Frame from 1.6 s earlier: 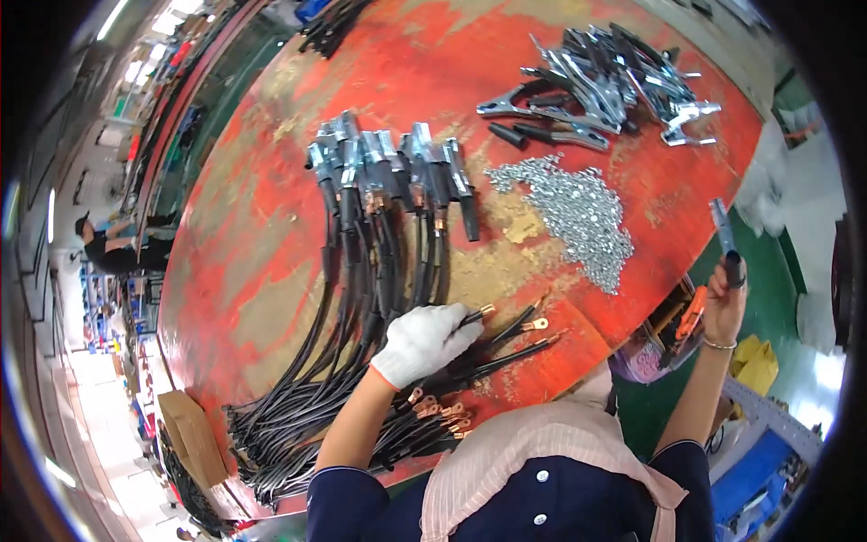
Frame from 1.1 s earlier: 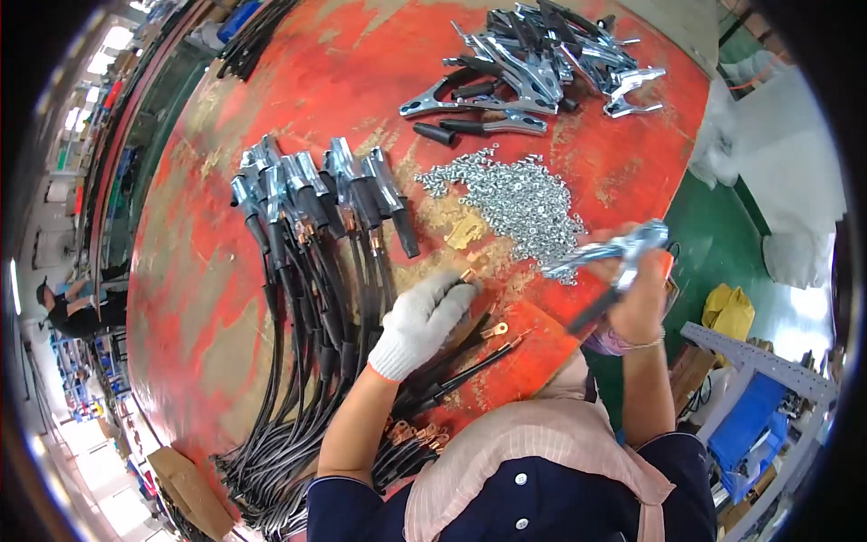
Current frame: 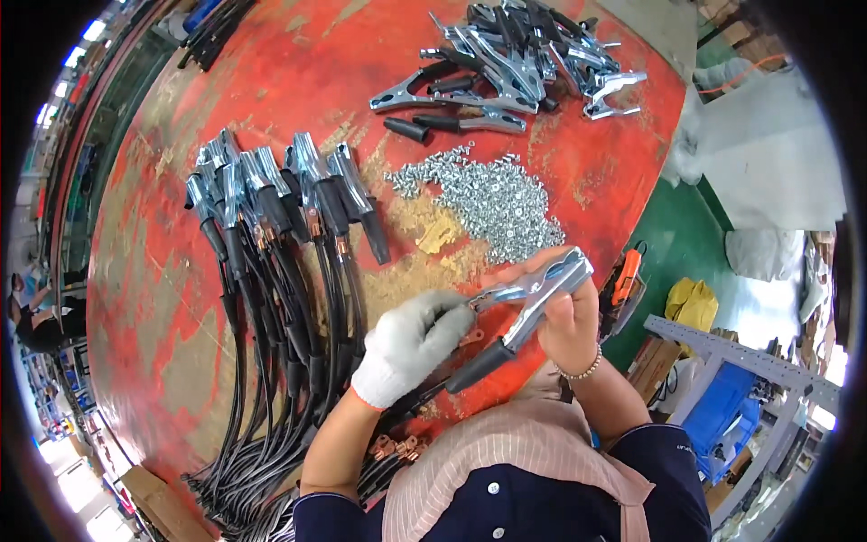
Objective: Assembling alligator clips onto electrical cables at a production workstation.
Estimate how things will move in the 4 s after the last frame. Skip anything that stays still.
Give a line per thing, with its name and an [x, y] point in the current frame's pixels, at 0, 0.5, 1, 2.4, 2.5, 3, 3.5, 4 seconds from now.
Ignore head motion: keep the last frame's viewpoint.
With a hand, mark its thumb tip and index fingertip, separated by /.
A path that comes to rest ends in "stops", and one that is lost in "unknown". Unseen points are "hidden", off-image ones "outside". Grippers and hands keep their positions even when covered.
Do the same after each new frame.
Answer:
metal alligator clamp with black grip: [536, 301] [522, 267] [515, 268] [464, 244] [441, 229] [448, 226] [475, 233] [480, 237]
black cable with copper lug: [433, 329] [425, 319] [429, 319] [406, 320] [404, 316] [412, 311] [412, 313] [414, 318]
left hand: [463, 316]/[464, 306] [461, 302]/[467, 289] [463, 300]/[461, 282] [431, 289]/[433, 257] [426, 281]/[444, 259] [430, 274]/[442, 254] [437, 292]/[437, 260] [436, 295]/[437, 263]
right hand: [558, 296]/[526, 264] [462, 179]/[465, 170] [472, 177]/[477, 171] [488, 243]/[480, 232] [493, 246]/[486, 239] [479, 258]/[483, 248] [461, 276]/[455, 262] [459, 279]/[451, 266]

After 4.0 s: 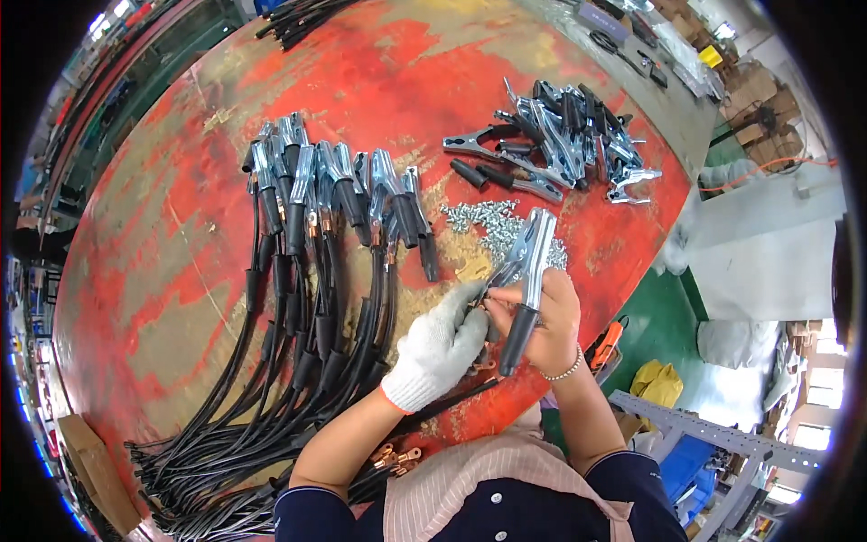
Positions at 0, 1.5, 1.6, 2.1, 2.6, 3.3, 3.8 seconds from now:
metal alligator clamp with black grip: [530, 274] [433, 226] [385, 201] stops
metal alligator clamp with black grip: [629, 186] [629, 186] [629, 186] [629, 195] [662, 241] [572, 324] [566, 331]
black cable with copper lug: [454, 332] [395, 296] [365, 279] [388, 281] stops
black cable with copper lug: hidden hidden hidden [459, 374] [442, 352] [465, 343] [472, 352]
left hand: [474, 317]/[476, 292] [395, 278]/[395, 245] [365, 249]/[357, 220] [404, 320]/[388, 277] [450, 356]/[446, 341] [493, 344]/[482, 348] [500, 350]/[485, 354]
right hand: [497, 307]/[498, 293] [560, 265]/[565, 254] [606, 232]/[612, 217] [616, 214]/[622, 195] [678, 245]/[670, 224] [590, 316]/[564, 295] [577, 324]/[557, 303]

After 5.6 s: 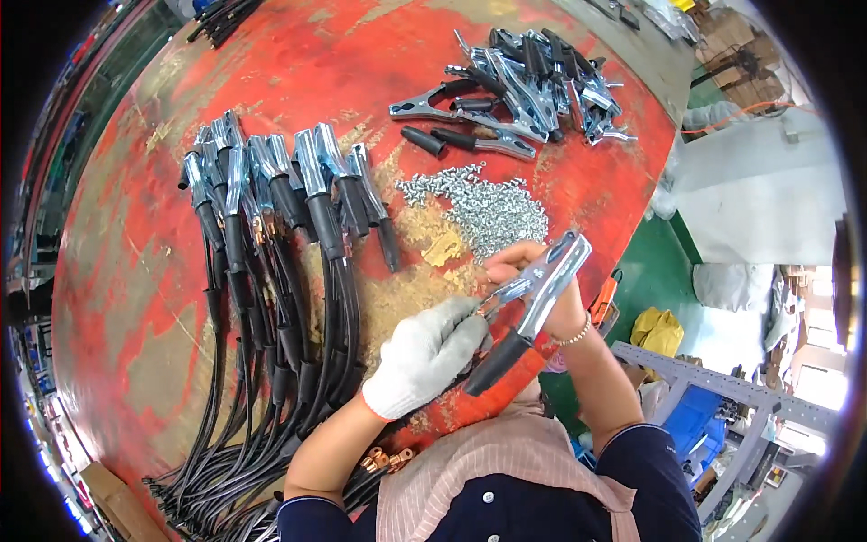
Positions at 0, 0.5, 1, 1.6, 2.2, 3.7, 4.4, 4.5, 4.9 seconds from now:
metal alligator clamp with black grip: [539, 294] [558, 319] [420, 237] [493, 265] [491, 263] [480, 270] [325, 182] stops
metal alligator clamp with black grip: hidden hidden hidden hidden hidden hidden [583, 115] [591, 106] [679, 151]
black cable with copper lug: [450, 341] [459, 348] [412, 338] [431, 330] [422, 318] [403, 324] [281, 305] [304, 295] [321, 295]
left hand: [475, 327]/[477, 311] [486, 339]/[486, 312] [424, 292]/[433, 272] [451, 309]/[450, 280] [447, 302]/[446, 278] [422, 293]/[424, 269] [284, 277]/[253, 277] [301, 301]/[277, 313] [438, 365]/[431, 356]
right hand: [493, 267]/[491, 266] [520, 311]/[512, 307] [483, 271]/[486, 263] [472, 295]/[475, 283] [461, 293]/[468, 280] [465, 316]/[479, 302] [601, 143]/[587, 123] [608, 139]/[597, 123] [695, 170]/[690, 151]

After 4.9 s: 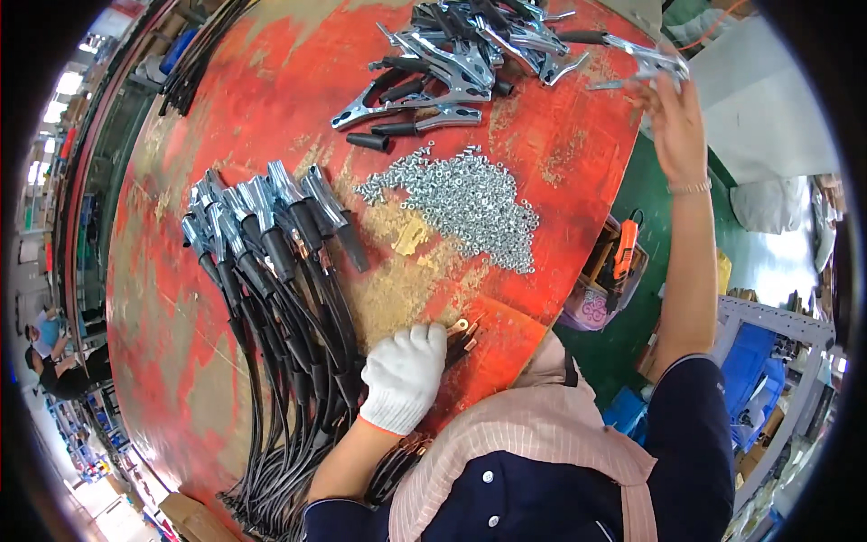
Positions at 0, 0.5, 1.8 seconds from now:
metal alligator clamp with black grip: [637, 61] [582, 216] [502, 303]
left hand: [438, 348]/[428, 340] [416, 333]/[424, 335] [445, 321]/[438, 326]
right hand: [663, 77]/[652, 57] [648, 215]/[607, 183] [517, 310]/[501, 262]

